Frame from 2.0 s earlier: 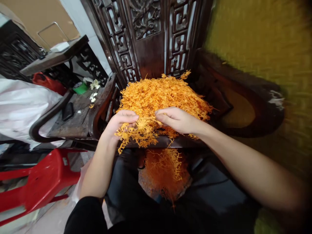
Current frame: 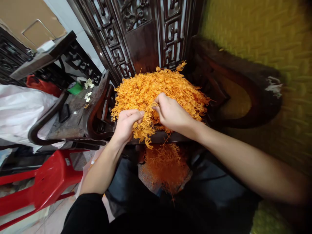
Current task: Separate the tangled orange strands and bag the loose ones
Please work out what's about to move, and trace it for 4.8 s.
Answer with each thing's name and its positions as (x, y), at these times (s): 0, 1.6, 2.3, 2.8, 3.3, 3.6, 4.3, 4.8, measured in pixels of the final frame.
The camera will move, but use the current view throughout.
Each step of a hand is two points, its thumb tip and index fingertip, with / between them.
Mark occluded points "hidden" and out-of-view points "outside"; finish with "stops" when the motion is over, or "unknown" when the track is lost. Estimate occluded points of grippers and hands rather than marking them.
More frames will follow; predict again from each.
clump of tangled orange strands: (145, 126) (136, 118) (150, 132) (139, 143) (139, 132) (144, 131) (139, 137) (144, 127)
left hand: (145, 112)/(136, 126) (121, 101)/(121, 106) (152, 119)/(150, 122) (144, 128)/(141, 133) (137, 104)/(141, 117) (136, 101)/(137, 116) (145, 121)/(144, 120) (149, 120)/(143, 106)
right hand: (155, 106)/(156, 104) (158, 107)/(158, 109) (152, 118)/(145, 100) (171, 110)/(160, 107) (148, 119)/(148, 120) (144, 109)/(143, 111) (172, 85)/(180, 92) (143, 118)/(148, 116)

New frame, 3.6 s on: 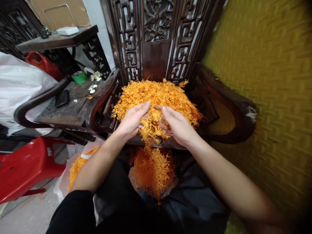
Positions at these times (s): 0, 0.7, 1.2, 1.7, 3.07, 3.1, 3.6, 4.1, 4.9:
clump of tangled orange strands: (152, 127) (144, 133) (150, 125) (153, 123) (160, 122) (160, 122) (159, 124) (156, 123) (155, 130)
left hand: (153, 100)/(147, 114) (155, 119)/(152, 119) (156, 120)/(152, 106) (154, 127)/(144, 97) (161, 125)/(158, 102) (161, 124)/(159, 101) (159, 112)/(157, 107) (155, 110)/(155, 107) (152, 119)/(156, 120)
right hand: (159, 108)/(153, 111) (185, 93)/(188, 102) (152, 117)/(155, 117) (165, 109)/(162, 108) (177, 105)/(175, 105) (177, 105)/(173, 107) (177, 108)/(173, 107) (162, 109)/(158, 105) (154, 123)/(157, 127)

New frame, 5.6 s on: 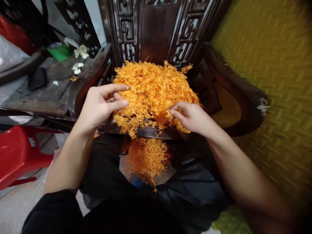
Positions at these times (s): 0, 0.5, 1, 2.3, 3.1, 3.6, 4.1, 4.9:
clump of tangled orange strands: (131, 117) (126, 118) (126, 114) (148, 114) (160, 116) (150, 111) (140, 106) (150, 102)
left hand: (128, 102)/(127, 88) (130, 108)/(128, 96) (124, 91)/(114, 95) (159, 91)/(137, 91) (155, 94)/(141, 88) (150, 87)/(140, 84) (128, 78)/(121, 75) (135, 77)/(128, 72)
right hand: (170, 113)/(173, 116) (152, 127)/(151, 126) (145, 111)/(148, 111) (157, 114)/(152, 94) (188, 85)/(180, 99) (167, 100)/(165, 94) (166, 111)/(162, 117) (175, 74)/(171, 70)

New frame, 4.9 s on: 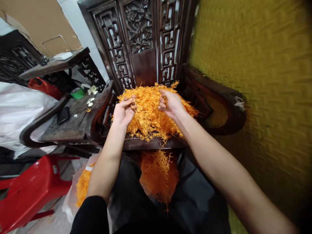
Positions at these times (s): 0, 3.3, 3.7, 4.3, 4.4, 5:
clump of tangled orange strands: (147, 117) hidden (140, 129) (146, 121) (146, 120) (158, 121)
right hand: (161, 94)/(159, 92) (156, 185)/(155, 172) (154, 179)/(150, 163) (147, 111)/(142, 104) (146, 117)/(143, 105) (157, 103)/(154, 106)

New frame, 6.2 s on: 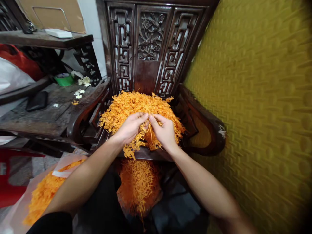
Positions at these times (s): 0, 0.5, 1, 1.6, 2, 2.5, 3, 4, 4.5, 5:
clump of tangled orange strands: (141, 136) (147, 132) (149, 134) (144, 132) (143, 136) (142, 135) (142, 130) (144, 131) (145, 131) (142, 132)
left hand: (150, 113)/(147, 121) (142, 113)/(136, 120) (149, 122)/(147, 122) (143, 112)/(140, 114) (146, 121)/(142, 108) (153, 121)/(144, 110) (135, 109)/(134, 106) (144, 111)/(144, 112) (154, 133)/(147, 115) (142, 123)/(137, 110)
right hand: (150, 116)/(146, 122) (171, 108)/(172, 112) (151, 121)/(151, 113) (167, 112)/(164, 109) (160, 118)/(160, 120) (146, 123)/(148, 125) (169, 116)/(176, 119) (149, 122)/(146, 125) (148, 124)/(150, 127) (166, 120)/(172, 121)

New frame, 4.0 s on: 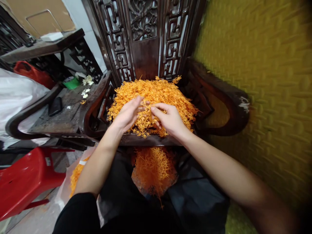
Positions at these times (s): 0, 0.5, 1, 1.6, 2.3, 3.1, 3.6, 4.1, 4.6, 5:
clump of tangled orange strands: (146, 118) (147, 118) (145, 120) (147, 118) (153, 121) (148, 133) (145, 134) (143, 136) (150, 124) (150, 123)
left hand: (142, 97)/(144, 99) (157, 118)/(148, 101) (144, 110)/(137, 98) (145, 101)/(139, 95) (156, 128)/(159, 103) (159, 110)/(160, 117) (157, 115)/(156, 121) (158, 123)/(156, 129) (148, 105)/(152, 109) (155, 112)/(152, 103)
right hand: (149, 108)/(148, 112) (148, 110)/(152, 114) (169, 102)/(177, 102) (153, 113)/(156, 119) (158, 110)/(159, 114) (161, 107)/(157, 106) (164, 102)/(162, 101) (158, 109)/(158, 111) (169, 98)/(168, 102) (150, 111)/(152, 117)

